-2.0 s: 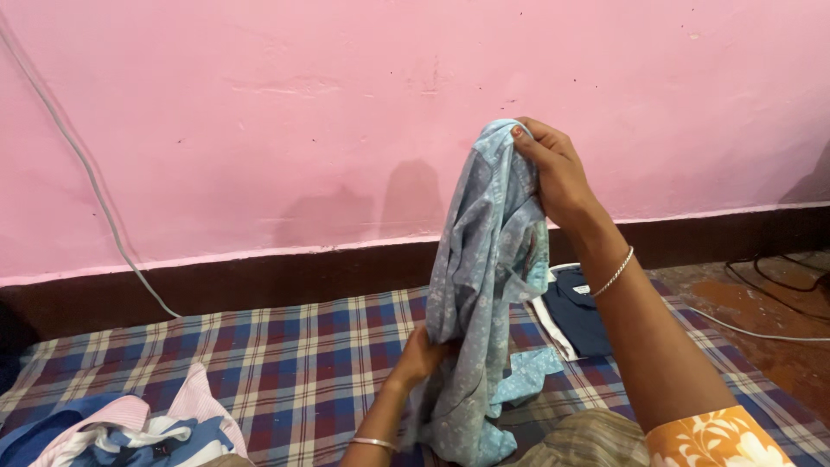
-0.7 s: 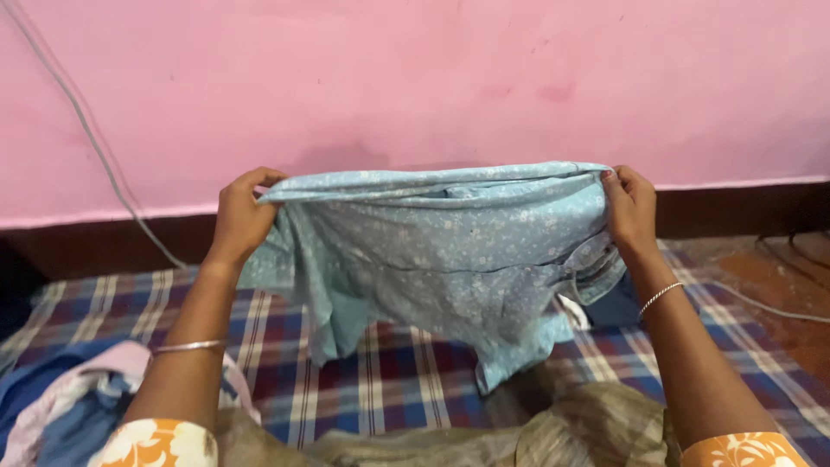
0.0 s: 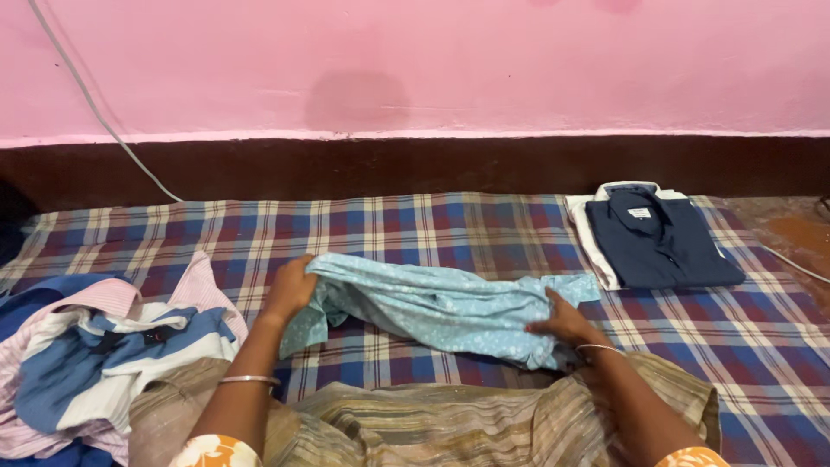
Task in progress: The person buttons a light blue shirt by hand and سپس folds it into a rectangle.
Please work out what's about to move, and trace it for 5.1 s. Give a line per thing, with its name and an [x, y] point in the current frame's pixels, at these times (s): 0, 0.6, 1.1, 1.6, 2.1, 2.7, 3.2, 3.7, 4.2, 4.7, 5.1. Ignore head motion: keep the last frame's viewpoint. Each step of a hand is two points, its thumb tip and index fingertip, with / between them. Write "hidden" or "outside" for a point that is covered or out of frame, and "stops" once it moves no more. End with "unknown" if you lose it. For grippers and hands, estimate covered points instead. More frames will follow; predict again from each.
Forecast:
light blue floral shirt: [434, 305] [432, 263] [420, 199] [414, 282] [402, 279] [411, 275] [412, 271] [407, 277] [400, 271] [404, 260] [412, 265]
left hand: [312, 271]/[312, 253] [283, 246]/[289, 226] [270, 207]/[270, 196] [334, 343]/[332, 339] [386, 303]/[361, 266] [396, 314]/[363, 265] [396, 313]/[362, 264] [377, 261]/[362, 260] [396, 223]/[390, 212] [428, 265]/[422, 233] [460, 329]/[467, 304]
right hand: [525, 329]/[544, 286] [552, 256]/[570, 248] [591, 224]/[580, 204] [570, 312]/[557, 304] [533, 290]/[534, 273] [554, 258]/[561, 253] [580, 252]/[590, 256] [549, 230]/[553, 232] [528, 213]/[540, 177] [558, 272]/[580, 275] [583, 249]/[601, 245]

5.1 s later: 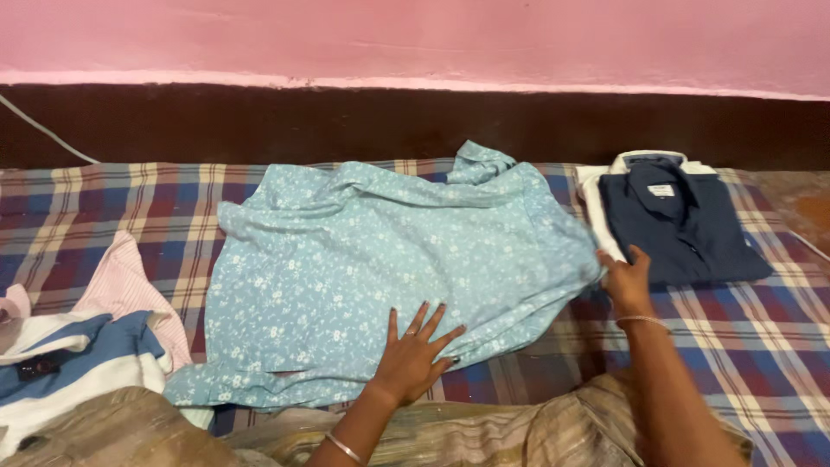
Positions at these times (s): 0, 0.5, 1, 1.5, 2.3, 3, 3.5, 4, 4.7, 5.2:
light blue floral shirt: [396, 272] [402, 287] [407, 293] [402, 280] [408, 264] [411, 256] [411, 259] [412, 259] [405, 255] [405, 261]
left hand: [455, 366]/[465, 331] [454, 344]/[439, 357] [336, 339]/[318, 323] [324, 346]/[304, 291] [340, 228]/[327, 204] [339, 288]/[308, 259] [339, 286]/[305, 257] [334, 288]/[304, 261] [371, 252]/[353, 245] [484, 265]/[483, 237]
right hand: [604, 254]/[624, 248] [517, 332]/[533, 342] [516, 335]/[518, 315] [506, 336]/[508, 284] [481, 220]/[493, 197] [462, 269]/[482, 238] [510, 271]/[536, 249] [373, 277]/[382, 240] [503, 265]/[521, 240] [503, 264]/[521, 239]

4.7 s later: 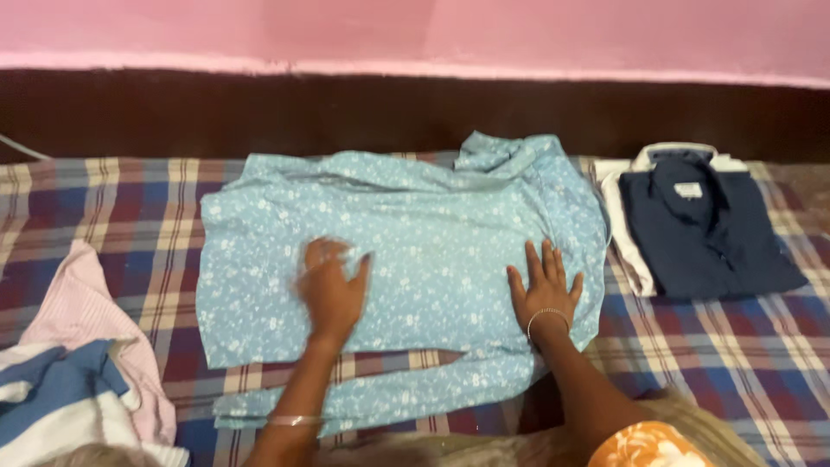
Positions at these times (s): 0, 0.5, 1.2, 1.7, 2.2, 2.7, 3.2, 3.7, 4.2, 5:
left hand: [367, 261]/[347, 253] [491, 272]/[490, 241] [270, 260]/[240, 229] [300, 267]/[275, 231] [298, 297]/[269, 257] [290, 272]/[268, 247] [324, 283]/[303, 249] [336, 316]/[313, 266] [301, 357]/[286, 302] [251, 351]/[252, 343]
right hand: [511, 270]/[531, 243] [512, 270]/[531, 242] [518, 272]/[537, 243] [517, 273]/[535, 244] [521, 270]/[537, 242] [518, 273]/[535, 246] [516, 269]/[534, 242] [541, 304]/[527, 260] [596, 343]/[551, 300] [613, 334]/[564, 318]

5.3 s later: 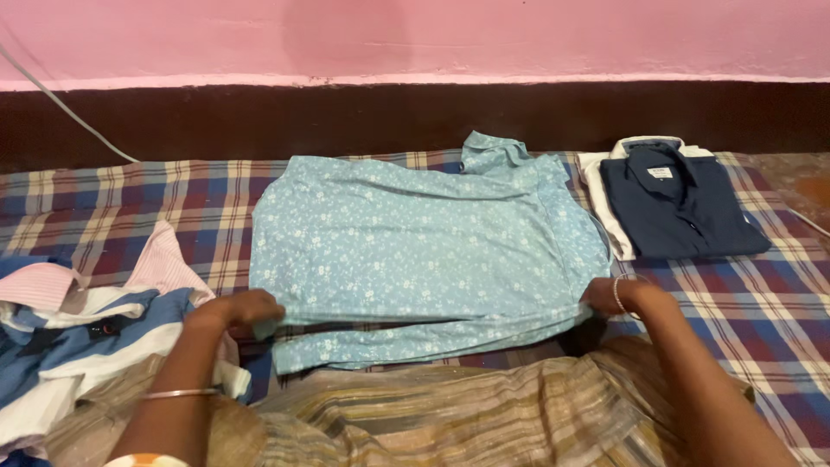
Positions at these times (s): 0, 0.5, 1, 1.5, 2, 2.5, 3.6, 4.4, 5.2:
light blue floral shirt: [425, 249] [422, 232] stops
left hand: [274, 317]/[270, 320] [298, 260]/[289, 234] [258, 297]/[253, 297] [243, 279]/[226, 268] [306, 294]/[301, 260] [343, 306]/[340, 265] [381, 263]/[370, 264] [325, 223]/[330, 211] [292, 243]/[301, 201]
right hand: [600, 309]/[592, 311] [542, 267]/[545, 234] [388, 297]/[389, 264] [384, 303]/[388, 265] [380, 303]/[387, 265] [391, 291]/[408, 255] [542, 266]/[539, 234] [564, 253]/[563, 242] [537, 273]/[527, 264]

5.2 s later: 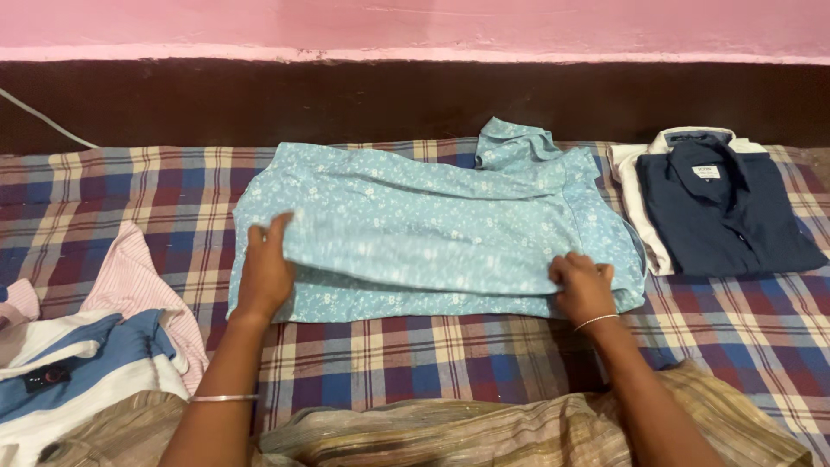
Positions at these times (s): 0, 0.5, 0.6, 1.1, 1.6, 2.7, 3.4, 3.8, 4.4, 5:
left hand: [282, 254]/[291, 203] [288, 279]/[267, 236] [287, 264]/[275, 235] [252, 268]/[266, 246] [390, 303]/[387, 262] [387, 317]/[352, 249] [388, 317]/[352, 248] [385, 314]/[351, 245] [359, 337]/[352, 260] [273, 312]/[302, 264]
right hand: [568, 285]/[557, 276] [560, 294]/[554, 292] [561, 294]/[553, 292] [567, 287]/[560, 289] [529, 282]/[530, 278] [505, 256]/[510, 253] [441, 276]/[449, 241] [497, 272]/[537, 234] [559, 325]/[552, 272] [568, 303]/[551, 271]

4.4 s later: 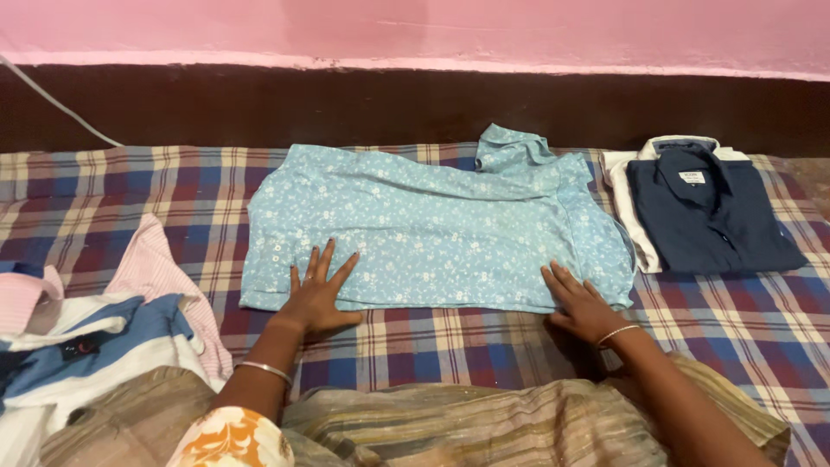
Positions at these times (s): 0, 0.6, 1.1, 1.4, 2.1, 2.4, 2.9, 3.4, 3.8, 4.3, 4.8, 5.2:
light blue floral shirt: [437, 232] [437, 241] [438, 262] [434, 262] [429, 249] stops
left hand: [362, 325]/[357, 253] [281, 301]/[309, 257] [271, 330]/[295, 281] [376, 301]/[360, 258] [417, 291]/[414, 250] [421, 279]/[410, 243] [423, 290]/[414, 252] [423, 290]/[413, 255] [421, 291]/[413, 257] [422, 288]/[413, 253] [422, 283]/[412, 249] [353, 282]/[336, 248]
right hand: [550, 318]/[543, 268] [559, 298]/[543, 267] [570, 326]/[548, 294] [554, 308]/[530, 291] [416, 283]/[423, 246] [500, 236]/[529, 211] [415, 282]/[419, 243] [543, 253]/[555, 217] [536, 244]/[552, 209] [453, 310]/[448, 261] [471, 278]/[480, 243] [473, 281]/[483, 248]

